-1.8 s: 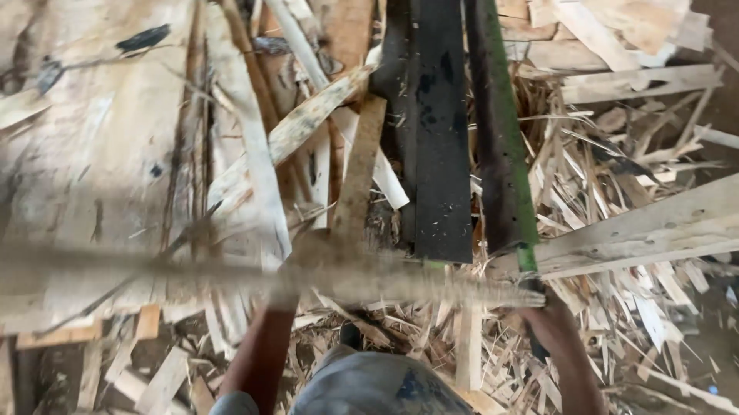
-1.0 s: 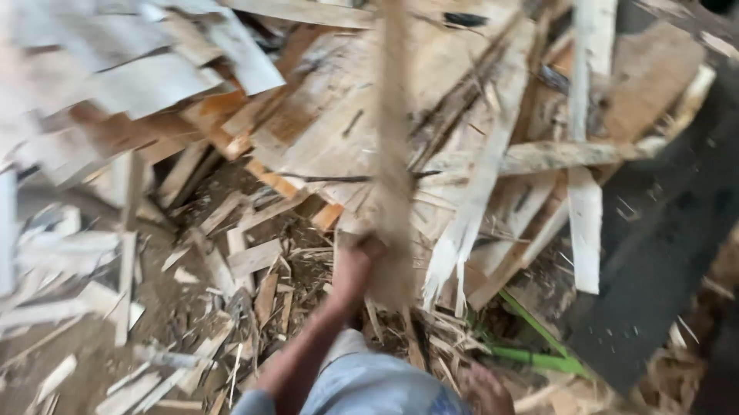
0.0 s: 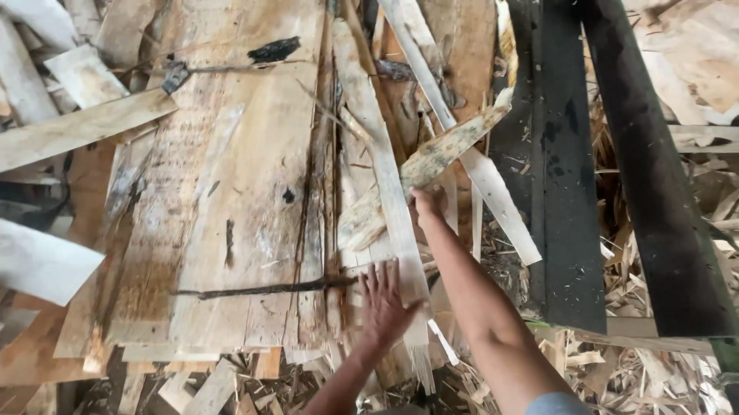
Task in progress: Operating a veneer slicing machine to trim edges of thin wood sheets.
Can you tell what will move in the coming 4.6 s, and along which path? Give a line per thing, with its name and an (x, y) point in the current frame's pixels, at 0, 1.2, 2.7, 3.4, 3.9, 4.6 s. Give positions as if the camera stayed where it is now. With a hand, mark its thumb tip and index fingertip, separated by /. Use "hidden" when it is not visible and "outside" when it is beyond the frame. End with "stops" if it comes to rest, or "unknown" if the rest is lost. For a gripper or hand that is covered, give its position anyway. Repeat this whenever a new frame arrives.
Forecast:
long pale veneer strip with frayed end: (390, 190) (373, 194) hidden hidden hidden hidden
long notched white veneer strip: (439, 104) (439, 104) (434, 95) (535, 139) (486, 162) (491, 216)
left hand: (425, 298)/(396, 255) (370, 294)/(358, 266) (402, 309)/(396, 290) (435, 297)/(429, 281) (483, 286)/(465, 262) (462, 303)/(456, 284)
right hand: (411, 185)/(414, 188) (579, 213)/(569, 213) (500, 242)/(523, 211) (548, 288)/(547, 276) (462, 364)/(470, 323) (463, 365)/(476, 345)

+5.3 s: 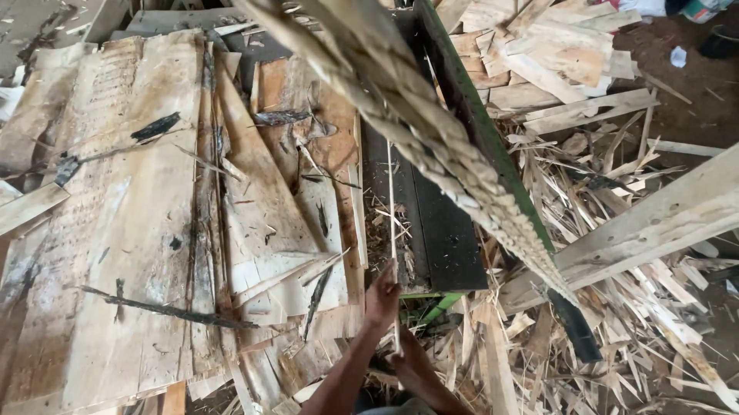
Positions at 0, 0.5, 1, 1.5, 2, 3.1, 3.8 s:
long notched white veneer strip: (393, 213) (440, 203) (449, 205) (444, 186) (442, 182) (432, 166) (423, 172)
green cutter blade lever with black handle: (479, 133) (479, 133) (479, 133) (483, 131) (474, 133) (469, 153) (470, 148)
left hand: (393, 288)/(389, 261) (447, 312)/(434, 295) (457, 317)/(439, 293) (450, 283)/(454, 281) (446, 282)/(439, 263) (442, 251)/(430, 234) (438, 269)/(463, 268)
right hand: (392, 355)/(398, 317) (461, 339)/(451, 331) (494, 336)/(482, 327) (557, 310)/(554, 268) (541, 295)/(543, 272) (534, 299)/(533, 281) (542, 306)/(540, 286)

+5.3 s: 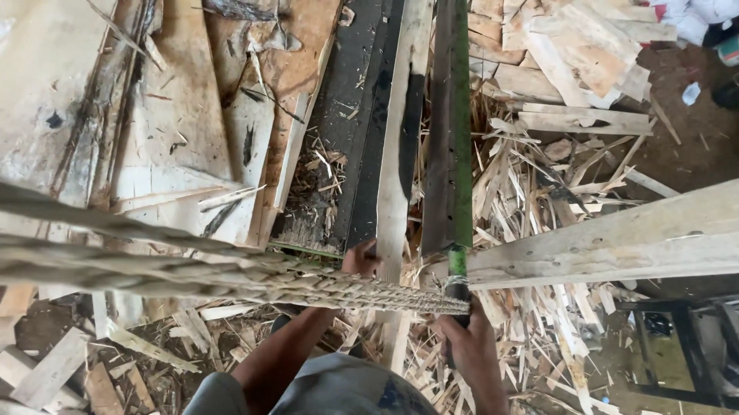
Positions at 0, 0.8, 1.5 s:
long notched white veneer strip: (395, 144) (375, 136) (253, 146)
left hand: (378, 259)/(374, 236) (355, 227)/(353, 217) (229, 201)/(241, 196)

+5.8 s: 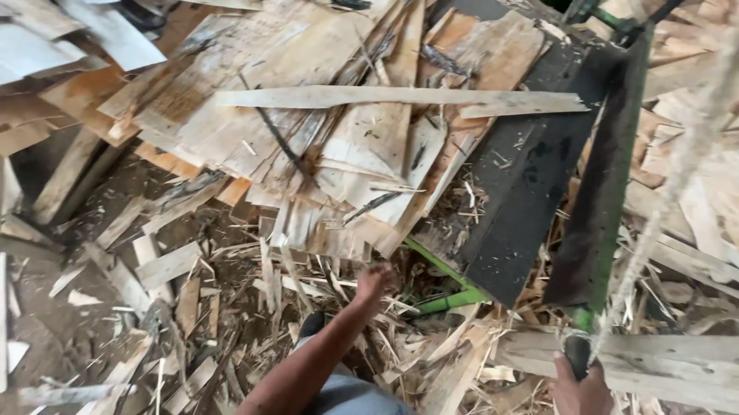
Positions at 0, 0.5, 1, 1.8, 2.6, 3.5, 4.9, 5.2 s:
long notched white veneer strip: (398, 97) (398, 97) (406, 112) (325, 156) (394, 153) (396, 147) (417, 152) (439, 145)
green cutter blade lever with black handle: (600, 179) (574, 127) (574, 127) (574, 127) (574, 127) (630, 224) (675, 175) (675, 175)
left hand: (392, 264)/(394, 266) (363, 130)/(356, 112) (366, 109)/(361, 103) (191, 113)/(193, 116) (386, 151)/(382, 139) (391, 141)/(387, 138) (424, 170)/(420, 166) (452, 138)/(445, 134)

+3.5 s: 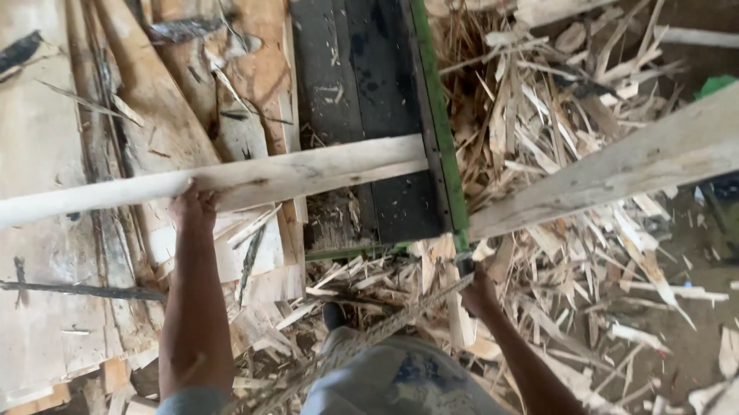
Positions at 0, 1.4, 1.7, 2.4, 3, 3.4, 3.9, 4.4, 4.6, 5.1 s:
long notched white veneer strip: (196, 184) (204, 189) (210, 169) (157, 275) (184, 173) (202, 159) (171, 182) (187, 148) (206, 144) (215, 173)
green cutter blade lever with black handle: (433, 115) (394, 68) (394, 68) (427, 91) (393, 99) (411, 87) (410, 84) (402, 67) (407, 69) (410, 67)
left hand: (191, 179)/(188, 176) (231, 196)/(230, 188) (216, 151)/(213, 145) (172, 254)/(172, 245) (229, 183)/(237, 176) (247, 166)/(253, 159) (243, 168)/(247, 161) (292, 170)/(286, 167) (294, 159)/(302, 163) (289, 187)/(287, 184)

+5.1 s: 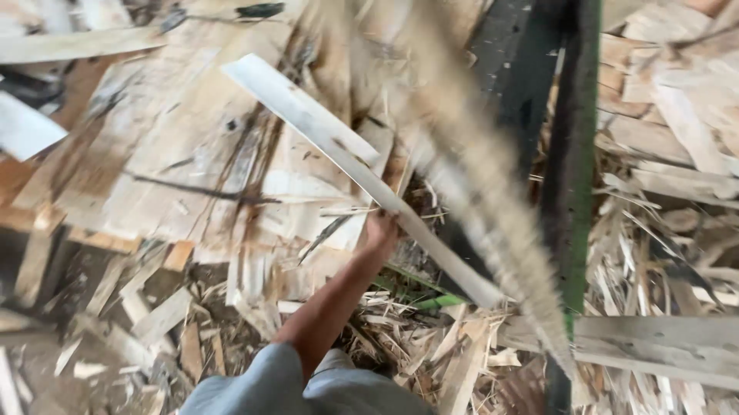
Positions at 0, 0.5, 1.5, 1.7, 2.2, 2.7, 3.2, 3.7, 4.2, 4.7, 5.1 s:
long notched white veneer strip: (352, 167) (248, 192) hidden hidden hidden hidden hidden hidden hidden hidden hidden
small pointed veneer sliver: hidden hidden (314, 210) (314, 210) (319, 230) (323, 245) (369, 236) (445, 195) stops
thin bent veneer ribbon: hidden hidden (204, 285) (204, 285) (204, 285) (232, 291) (250, 314) (215, 289) (510, 187) (455, 180) (455, 180)
left hand: (400, 211)/(396, 206) (310, 273)/(310, 261) (165, 239)/(133, 247) (166, 251)/(140, 254) (222, 317)/(200, 288) (256, 324)/(247, 300) (243, 331)/(248, 331) (201, 289)/(207, 289) (246, 156)/(219, 128) (245, 156)/(213, 134) (245, 156)/(214, 135)

